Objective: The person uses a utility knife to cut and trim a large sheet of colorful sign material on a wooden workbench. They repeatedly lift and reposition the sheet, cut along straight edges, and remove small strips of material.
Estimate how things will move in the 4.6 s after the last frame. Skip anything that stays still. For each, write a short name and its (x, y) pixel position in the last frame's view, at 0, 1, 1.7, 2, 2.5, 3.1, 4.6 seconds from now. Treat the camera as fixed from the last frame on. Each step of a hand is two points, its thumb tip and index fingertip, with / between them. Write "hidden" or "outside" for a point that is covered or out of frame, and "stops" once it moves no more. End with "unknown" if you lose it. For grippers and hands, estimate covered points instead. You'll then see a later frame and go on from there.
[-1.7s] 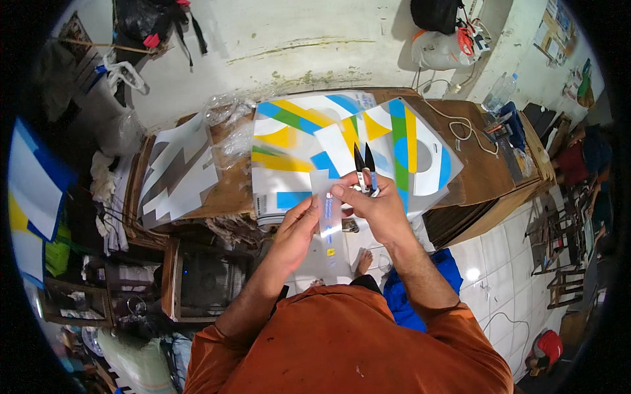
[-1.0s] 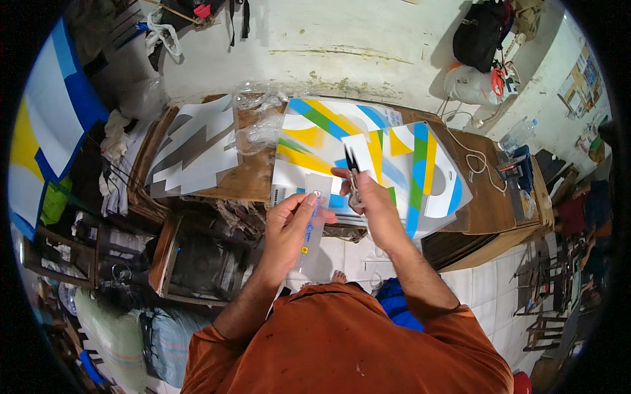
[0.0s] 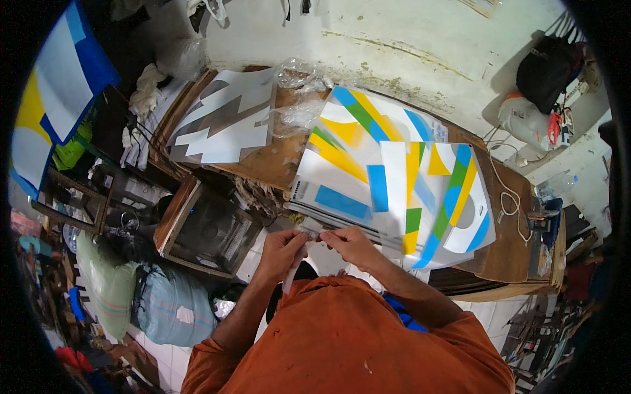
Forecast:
black-bladed thread snips: (325, 237) (337, 226) (486, 252) (487, 234) (484, 227) (493, 252) (469, 240)
colorful printed sheet with circle design: (434, 202) (434, 202) (425, 205) (419, 200) (422, 199) (429, 212) (413, 194)
left hand: (306, 235)/(310, 242) (286, 125)/(290, 124) (321, 151)/(319, 149) (370, 214)/(364, 209) (382, 254)/(377, 258) (387, 241)/(382, 239) (459, 214)/(463, 195)
right hand: (323, 235)/(321, 240) (342, 223)/(330, 232) (477, 246)/(482, 251) (482, 233)/(490, 233) (479, 232)/(487, 229) (480, 250)/(484, 249) (462, 236)/(465, 241)

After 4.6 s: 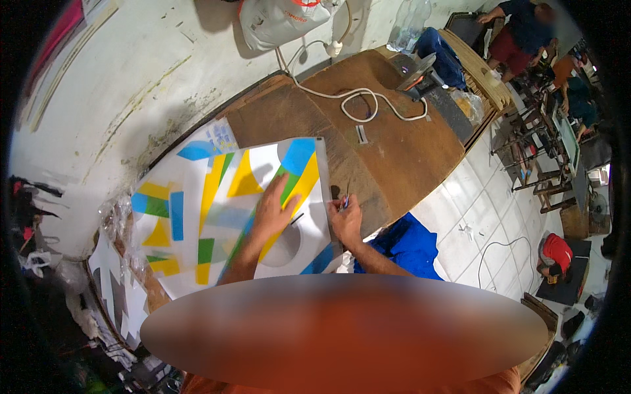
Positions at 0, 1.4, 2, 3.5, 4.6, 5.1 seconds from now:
black-bladed thread snips: (346, 198) (333, 137) (324, 132) (302, 154) (297, 174) (294, 154)
colorful printed sheet with circle design: (254, 212) (250, 198) (244, 201) (253, 223) (254, 227) (258, 229)
left hand: (299, 201)/(286, 176) (289, 144)/(288, 140) (257, 139)/(256, 137) (266, 153)/(268, 149) (260, 161)/(261, 158) (263, 162)/(264, 160)
right hand: (332, 204)/(341, 204) (305, 147)/(323, 144) (313, 135)/(315, 146) (301, 152)/(307, 177) (292, 165)/(290, 189) (297, 162)/(286, 166)

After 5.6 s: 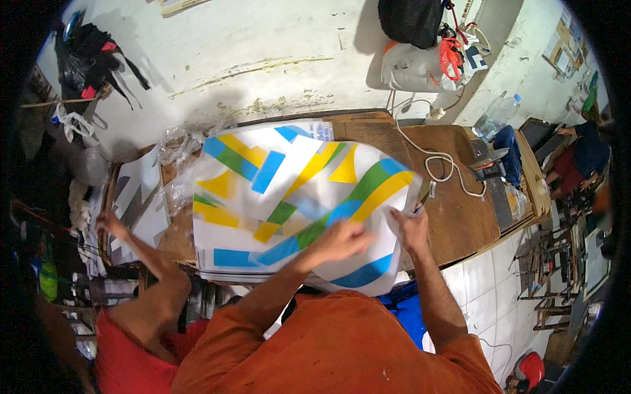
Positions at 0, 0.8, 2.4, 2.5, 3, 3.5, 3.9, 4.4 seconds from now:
black-bladed thread snips: (420, 206) hidden hidden hidden (208, 210) (234, 238) (251, 254) (270, 268)
colorful printed sheet with circle design: (330, 209) (402, 204) (100, 211) (115, 212) (137, 210) (139, 211) (139, 213) (151, 205)
left hand: (373, 238)/(359, 242) (315, 234)/(325, 226) (105, 252)/(118, 252) (112, 244)/(123, 246) (113, 252)/(122, 251) (106, 224)/(109, 225) (105, 226)/(106, 223) (109, 210)/(102, 208)
right hand: (393, 210)/(398, 205) (529, 156)/(519, 128) (69, 165)/(78, 159) (82, 172)/(91, 169) (197, 214)/(206, 216) (224, 242)/(233, 243) (239, 253)/(248, 257) (258, 265)/(266, 275)

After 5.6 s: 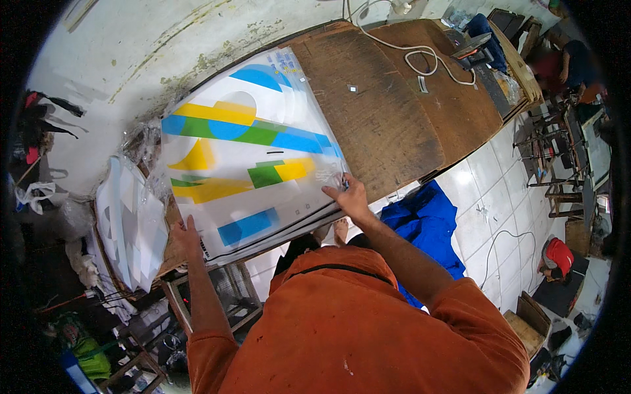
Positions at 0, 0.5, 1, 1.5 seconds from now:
black-bladed thread snips: (345, 181) (354, 175) (348, 140) (386, 123)
colorful printed sheet with diagonal stripes: (256, 153) (222, 138) (206, 153) (236, 182)
left hand: (190, 217)/(187, 219) (196, 219)/(196, 217) (195, 247)/(199, 251) (251, 223)/(258, 213)
right hand: (326, 188)/(335, 177) (342, 179)/(347, 177) (322, 155)/(327, 153) (365, 136)/(371, 137)

